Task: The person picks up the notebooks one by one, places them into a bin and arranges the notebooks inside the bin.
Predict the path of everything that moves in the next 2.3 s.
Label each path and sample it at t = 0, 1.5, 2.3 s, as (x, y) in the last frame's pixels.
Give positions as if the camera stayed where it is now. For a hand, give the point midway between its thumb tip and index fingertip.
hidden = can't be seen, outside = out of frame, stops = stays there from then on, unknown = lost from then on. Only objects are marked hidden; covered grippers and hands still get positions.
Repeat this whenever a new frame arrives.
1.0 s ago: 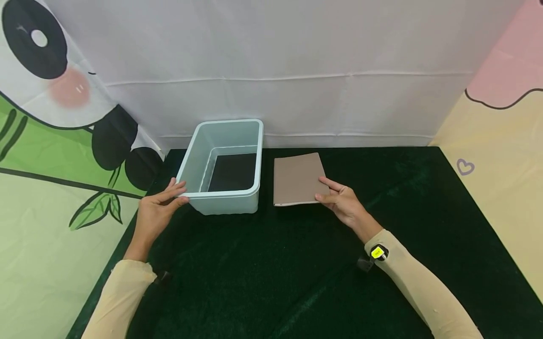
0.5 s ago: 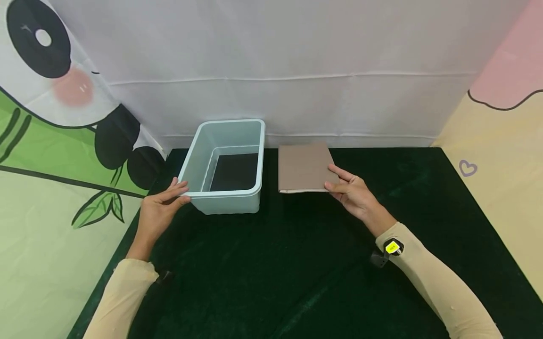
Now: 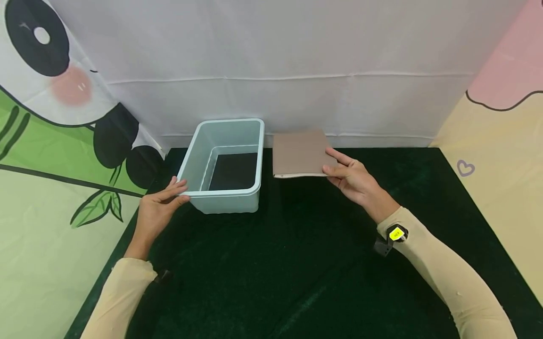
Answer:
taupe notebook: (301, 154) (239, 140) hidden
right hand: (317, 157) (254, 139) unknown

